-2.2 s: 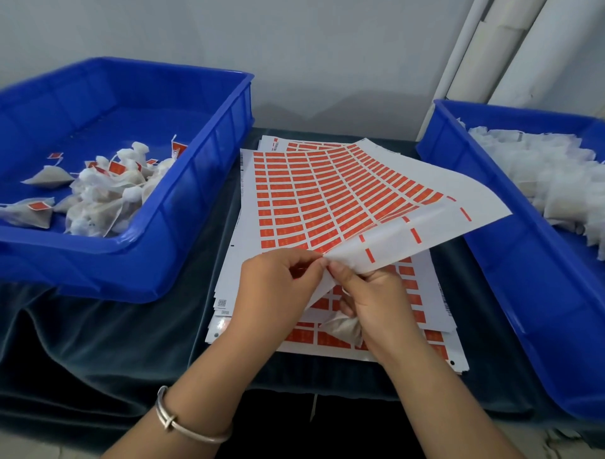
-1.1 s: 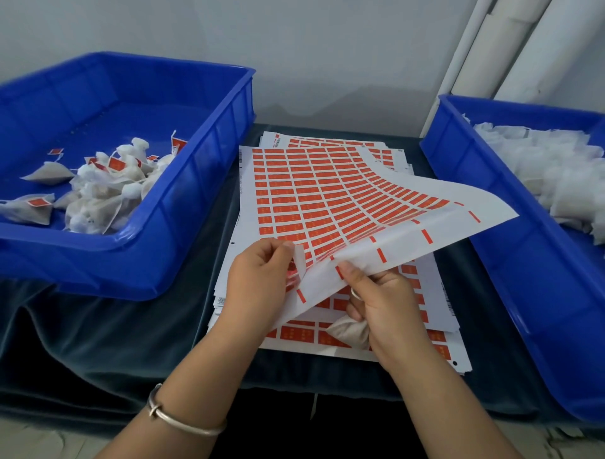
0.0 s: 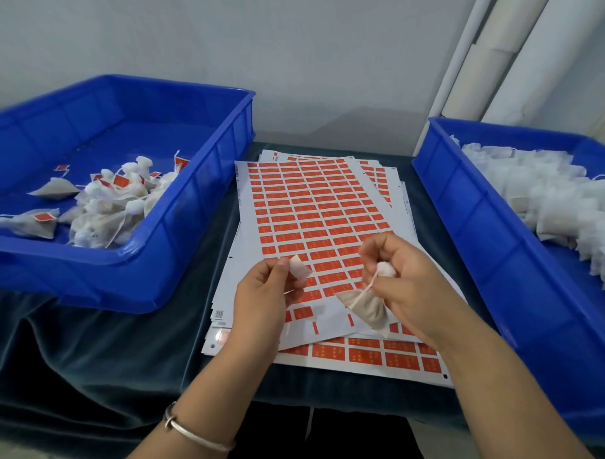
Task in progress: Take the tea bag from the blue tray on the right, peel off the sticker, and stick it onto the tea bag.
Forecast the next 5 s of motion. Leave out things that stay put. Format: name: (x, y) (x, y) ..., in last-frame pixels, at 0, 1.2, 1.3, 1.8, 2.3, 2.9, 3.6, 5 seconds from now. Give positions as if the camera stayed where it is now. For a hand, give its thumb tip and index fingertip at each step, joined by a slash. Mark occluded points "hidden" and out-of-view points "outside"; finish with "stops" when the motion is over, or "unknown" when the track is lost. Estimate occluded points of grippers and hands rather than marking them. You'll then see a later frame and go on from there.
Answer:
white tea bag with string: (367, 305) (336, 292) (336, 285) (340, 286) (338, 283) (333, 283) (345, 285) (349, 297)
red sticker: (300, 269) (335, 249) (336, 249) (335, 233) (336, 236) (338, 239) (349, 243) (356, 244)
left hand: (281, 255)/(295, 260) (321, 236)/(334, 235) (323, 235)/(335, 236) (322, 228)/(336, 226) (325, 230)/(336, 232) (319, 231)/(330, 230) (330, 244)/(345, 243) (350, 241)/(360, 245)
right hand: (363, 280)/(352, 265) (337, 229)/(345, 204) (336, 227)/(345, 202) (338, 222)/(347, 206) (339, 216)/(350, 205) (338, 214)/(349, 202) (343, 214)/(353, 203) (343, 211)/(351, 201)

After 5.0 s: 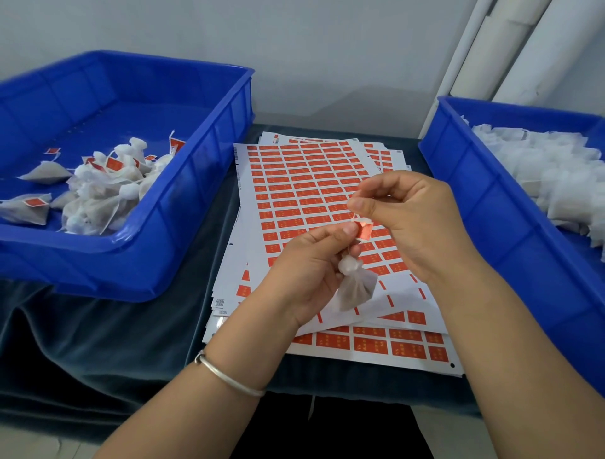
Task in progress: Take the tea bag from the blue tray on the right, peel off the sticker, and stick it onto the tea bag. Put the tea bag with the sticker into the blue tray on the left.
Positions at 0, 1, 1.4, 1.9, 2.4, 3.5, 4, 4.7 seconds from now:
white tea bag with string: (355, 285) (145, 148) stops
left hand: (357, 227)/(367, 231) (155, 107)/(159, 116) (344, 220)/(345, 213) (366, 280)/(354, 252) (364, 282)/(353, 253) (361, 282)/(351, 253) stops
right hand: (350, 195)/(359, 183) (312, 220)/(313, 215) (471, 166)/(464, 156) outside outside (564, 246)/(553, 220) outside/(601, 353) outside

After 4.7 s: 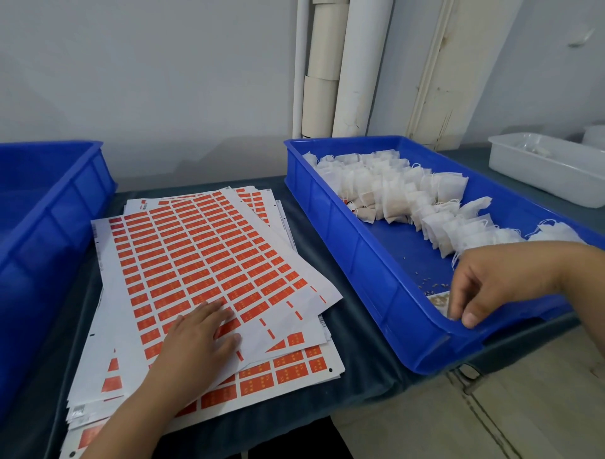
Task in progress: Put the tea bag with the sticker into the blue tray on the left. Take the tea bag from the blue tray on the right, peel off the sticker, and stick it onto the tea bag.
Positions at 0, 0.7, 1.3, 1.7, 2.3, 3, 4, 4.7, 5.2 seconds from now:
white tea bag with string: (429, 263) (397, 200) (148, 324) (133, 332) (133, 332) (180, 325) (219, 286) (196, 330) (186, 319)
left hand: (242, 325)/(232, 301) (247, 303)/(243, 276) (177, 300)/(179, 302) (199, 294)/(192, 294) (193, 296)/(188, 296) (182, 276)/(191, 278) (189, 302)/(190, 306) (200, 292)/(208, 299) (189, 296)/(201, 295)
right hand: (459, 325)/(451, 327) (387, 169)/(388, 178) (213, 295)/(213, 308) (189, 290)/(187, 298) (220, 243)/(217, 259) (187, 300)/(185, 309) (230, 275)/(220, 261) (193, 330)/(193, 340) (189, 314)/(194, 297)

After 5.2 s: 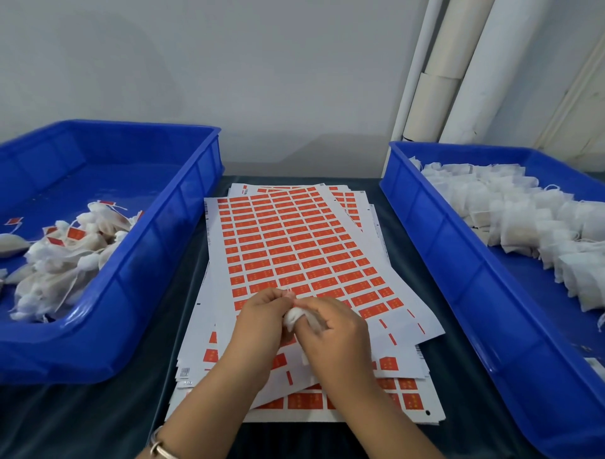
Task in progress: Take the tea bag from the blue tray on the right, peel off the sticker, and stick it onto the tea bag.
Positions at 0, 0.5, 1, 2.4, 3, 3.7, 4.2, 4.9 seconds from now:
white tea bag with string: (302, 323) (319, 328) (336, 334) (330, 359) (323, 394) (301, 384) (302, 376) (301, 376)
red sticker: hidden hidden hidden (276, 360) (276, 360) (256, 324) (263, 326) (265, 324)
left hand: (288, 290)/(300, 292) (291, 292)/(287, 287) (310, 309)/(316, 306) (290, 371)/(268, 319) (286, 348)/(281, 320) (289, 325)/(281, 298) (283, 319)/(283, 309) (288, 321)/(286, 304)
right hand: (289, 310)/(294, 293) (304, 308)/(296, 306) (307, 317)/(294, 310) (344, 302)/(321, 309) (305, 329)/(317, 364) (289, 309)/(281, 303) (291, 312)/(281, 307) (290, 309)/(289, 290)

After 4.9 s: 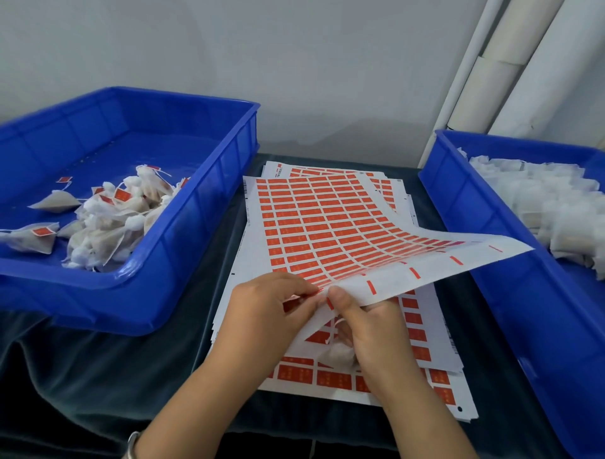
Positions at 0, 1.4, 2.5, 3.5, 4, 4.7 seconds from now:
sheet of red stickers: (336, 238) (363, 249) (362, 248) (371, 251) stops
white tea bag with string: (338, 354) (341, 353) (348, 367) (348, 322) (341, 310) (336, 311)
red sticker: (304, 299) (311, 304) (280, 266) (296, 276) (305, 270) (337, 261)
left hand: (328, 299)/(325, 282) (327, 307)/(327, 294) (266, 250)/(281, 255) (282, 262)/(291, 272) (299, 254)/(301, 255) (321, 253)/(332, 253)
right hand: (331, 287)/(331, 269) (336, 308)/(344, 285) (310, 323)/(325, 299) (344, 278)/(331, 260) (335, 257)/(346, 210) (330, 251)/(340, 202)

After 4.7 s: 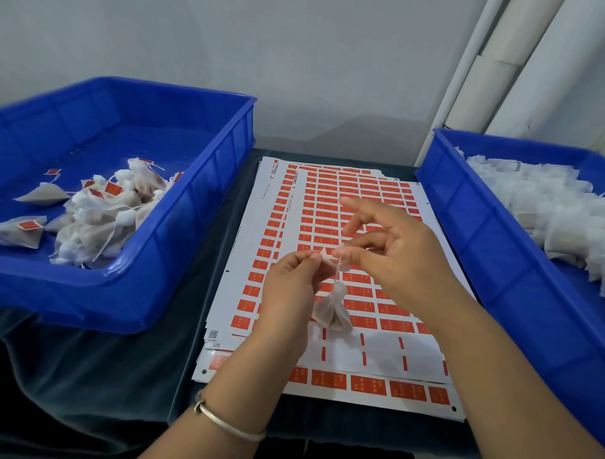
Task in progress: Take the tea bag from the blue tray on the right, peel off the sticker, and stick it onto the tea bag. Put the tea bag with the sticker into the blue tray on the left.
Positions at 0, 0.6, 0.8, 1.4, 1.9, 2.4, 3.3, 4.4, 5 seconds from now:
white tea bag with string: (333, 310) (338, 305) (340, 301) (350, 305) (356, 322) (347, 317) (316, 294) (154, 177) (154, 177)
red sticker: (334, 259) (343, 261) (344, 264) (353, 266) (358, 269) (356, 273) (331, 247) (197, 161) (197, 161)
left hand: (317, 251)/(329, 251) (324, 257)/(337, 262) (333, 260)/(343, 263) (327, 266)/(346, 271) (354, 271)/(375, 274) (354, 272)/(369, 279) (324, 231)/(330, 233) (325, 220)/(331, 214) (375, 298)/(369, 285)
right hand: (327, 249)/(339, 200) (337, 235)/(356, 184) (339, 234)/(361, 184) (339, 234)/(358, 181) (338, 234)/(355, 175) (337, 238)/(349, 180) (327, 250)/(340, 203) (380, 237)/(379, 228) (505, 198)/(498, 179)

